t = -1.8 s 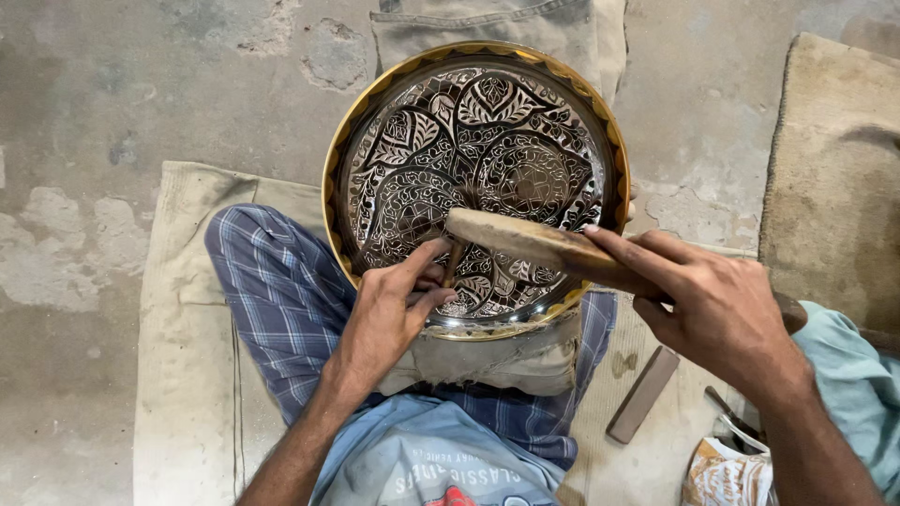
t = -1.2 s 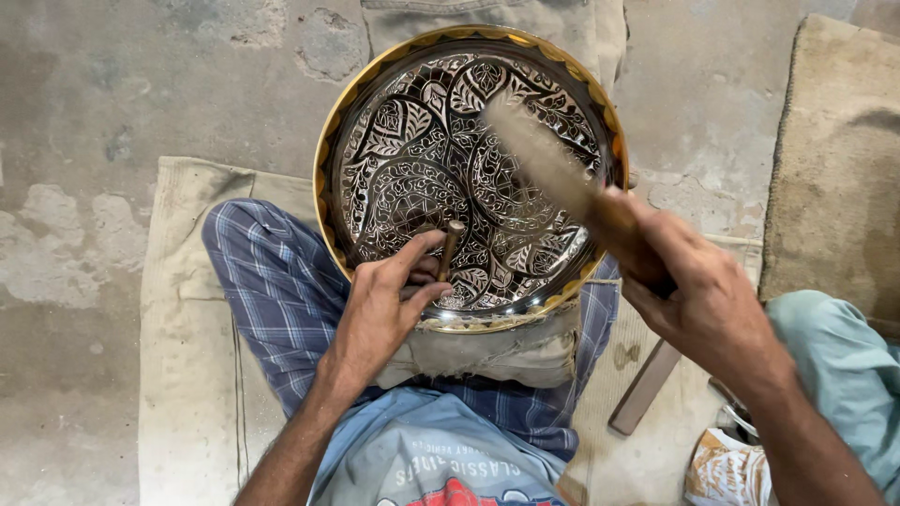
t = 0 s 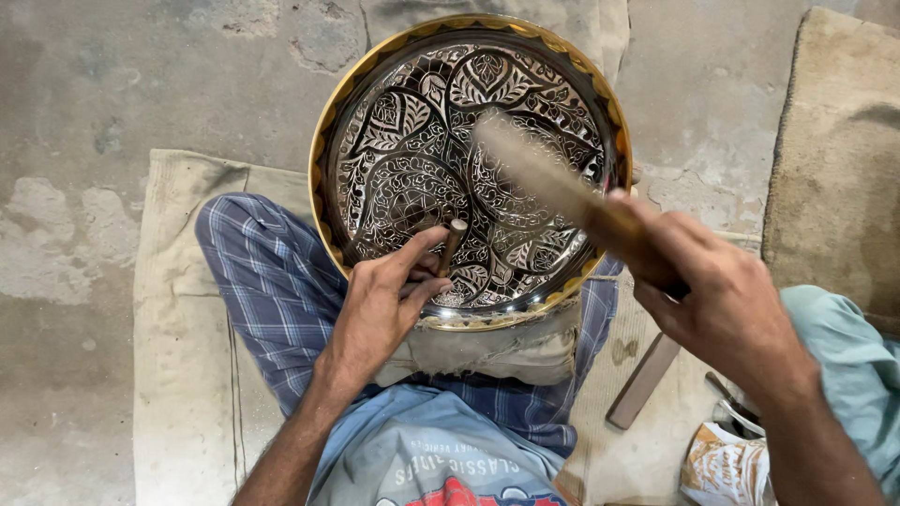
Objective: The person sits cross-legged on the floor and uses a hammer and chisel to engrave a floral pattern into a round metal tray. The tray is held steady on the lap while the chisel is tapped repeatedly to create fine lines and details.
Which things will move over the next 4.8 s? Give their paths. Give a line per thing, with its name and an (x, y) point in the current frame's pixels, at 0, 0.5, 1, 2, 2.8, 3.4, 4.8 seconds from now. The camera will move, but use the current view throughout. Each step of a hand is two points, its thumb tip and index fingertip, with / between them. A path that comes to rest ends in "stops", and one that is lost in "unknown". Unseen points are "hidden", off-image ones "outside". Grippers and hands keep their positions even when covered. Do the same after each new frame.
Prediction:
wooden mallet stick: (605, 221) (606, 240) (626, 205) (603, 236) (602, 253) (597, 236) (542, 171)
small metal chisel: (450, 247) (447, 245) (450, 245) (451, 246) (451, 246) (402, 256) (396, 255)
left hand: (449, 286)/(446, 229) (449, 285)/(444, 230) (447, 282)/(444, 227) (448, 283)/(445, 228) (446, 283)/(444, 228) (429, 278)/(395, 235) (430, 275)/(392, 240)
right hand: (631, 290)/(621, 198) (629, 299)/(611, 229) (629, 262)/(647, 170) (641, 289)/(621, 207) (641, 304)/(621, 225) (616, 263)/(580, 203) (563, 196)/(513, 132)

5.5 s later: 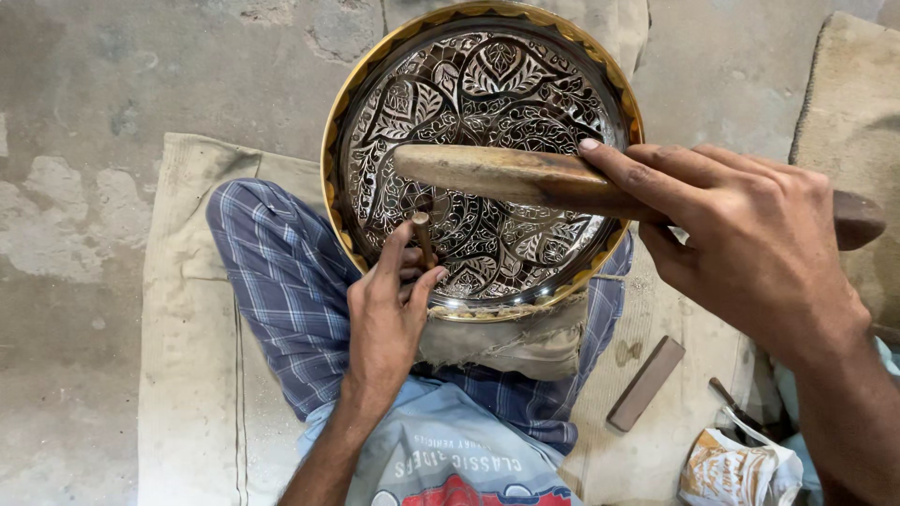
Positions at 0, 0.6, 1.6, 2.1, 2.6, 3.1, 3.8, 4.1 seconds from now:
wooden mallet stick: (619, 188) (594, 190) (612, 193) (626, 209) (623, 208) (596, 175) (583, 185) (601, 190)
right hand: (634, 211)/(588, 155) (609, 208)/(572, 156) (616, 211)/(582, 164) (629, 223)/(569, 178) (626, 225)/(562, 178) (637, 218)/(588, 134) (624, 217)/(578, 145) (621, 215)/(574, 156)

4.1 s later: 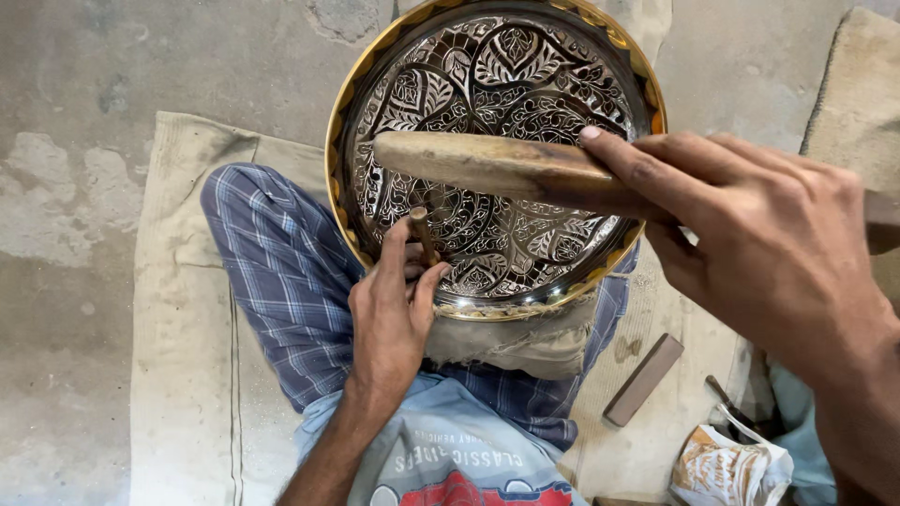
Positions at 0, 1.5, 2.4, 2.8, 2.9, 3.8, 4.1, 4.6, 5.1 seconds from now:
wooden mallet stick: (619, 183) (594, 176) (622, 194) (620, 196) (617, 189) (603, 197) (616, 193) (615, 195) (609, 192)
small metal chisel: (425, 236) (424, 243) (415, 250) (418, 248) (417, 248) (415, 253) (411, 253) (415, 255) (421, 228)
left hand: (440, 266)/(413, 213) (440, 270)/(414, 222) (442, 272)/(406, 230) (440, 273)/(408, 227) (440, 274)/(408, 224) (444, 274)/(397, 228) (447, 272)/(407, 245) (450, 271)/(410, 239) (443, 259)/(413, 203)
right hand: (637, 208)/(593, 145) (634, 210)/(591, 140) (642, 218)/(561, 157) (650, 213)/(572, 152) (648, 210)/(572, 141) (632, 200)/(554, 158) (639, 203)/(552, 156) (620, 204)/(544, 158) (633, 250)/(666, 179)

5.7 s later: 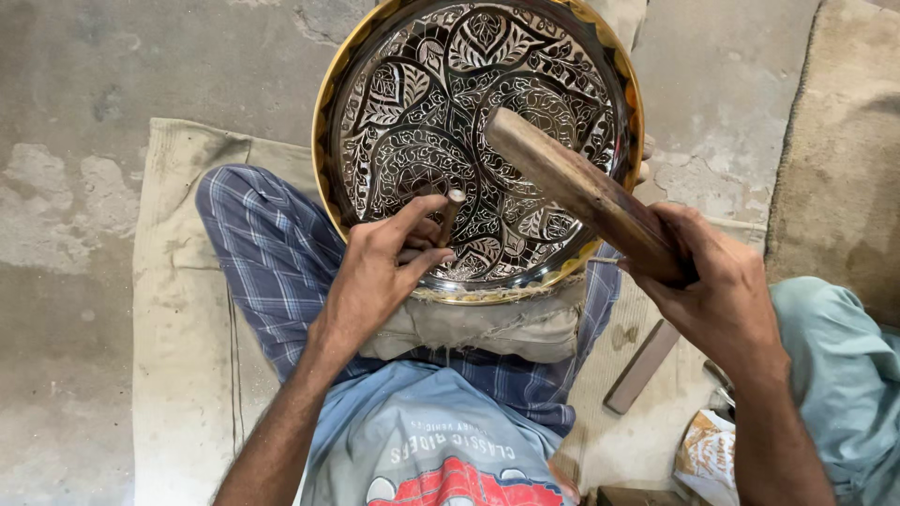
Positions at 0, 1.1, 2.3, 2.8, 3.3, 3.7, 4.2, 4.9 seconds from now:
wooden mallet stick: (612, 211) (606, 224) (607, 191) (619, 188) (611, 202) (612, 168) (613, 171) (614, 194)
right hand: (624, 269)/(647, 210) (625, 265)/(601, 192) (627, 246)/(620, 162) (643, 254)/(638, 161) (642, 247)/(619, 177) (631, 231)/(632, 147) (625, 236)/(631, 155) (648, 240)/(627, 161)

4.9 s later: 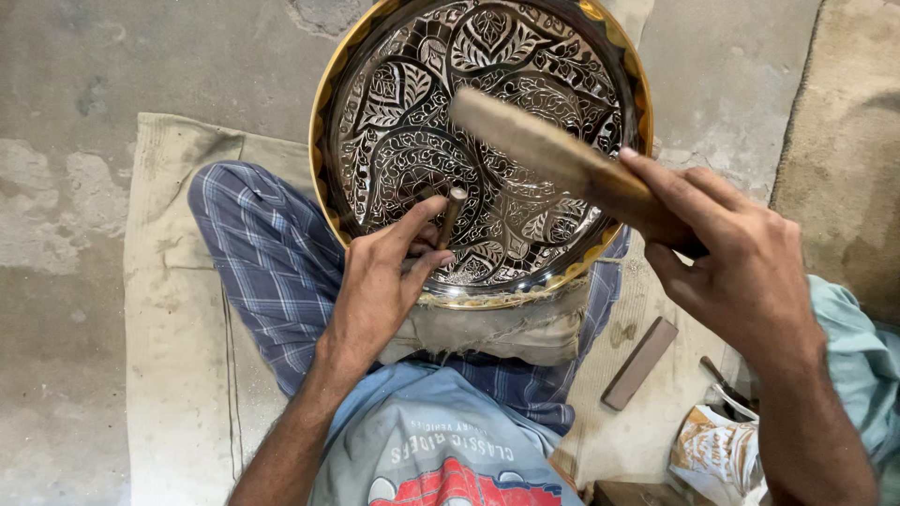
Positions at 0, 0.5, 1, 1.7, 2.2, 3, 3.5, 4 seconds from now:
wooden mallet stick: (616, 191) (611, 209) (604, 199) (616, 204) (614, 184) (611, 222) (615, 206) (618, 162)
right hand: (650, 238)/(630, 158) (647, 245)/(615, 180) (643, 241)/(618, 175) (659, 254)/(625, 171) (636, 245)/(625, 168) (639, 253)/(601, 197) (658, 254)/(625, 178) (632, 233)/(643, 153)

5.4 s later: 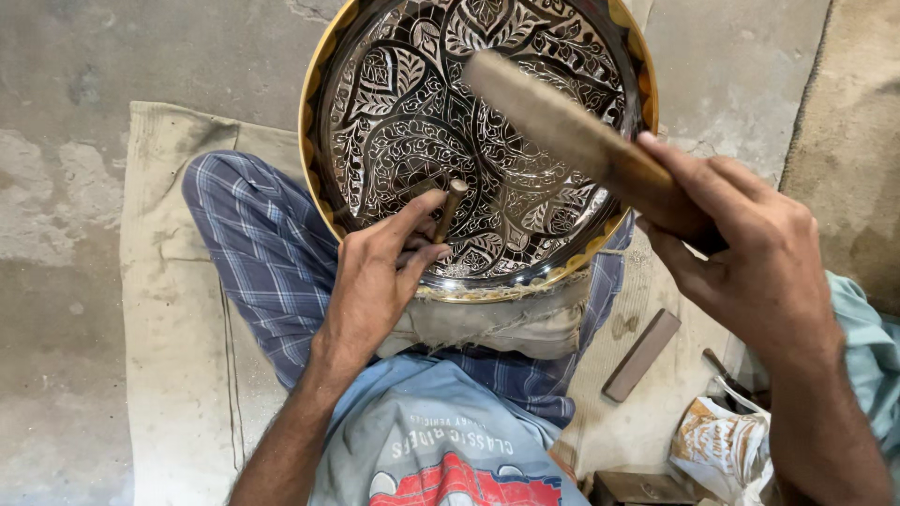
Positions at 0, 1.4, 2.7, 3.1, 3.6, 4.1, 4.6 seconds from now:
wooden mallet stick: (626, 169) (622, 182) (621, 215) (618, 216) (618, 215) (620, 215) (615, 205)
right hand: (656, 229)/(658, 147) (662, 237)/(640, 157) (662, 260)/(623, 176) (651, 258)/(615, 176) (646, 240)/(619, 180) (650, 247)/(623, 185) (639, 266)/(631, 178)

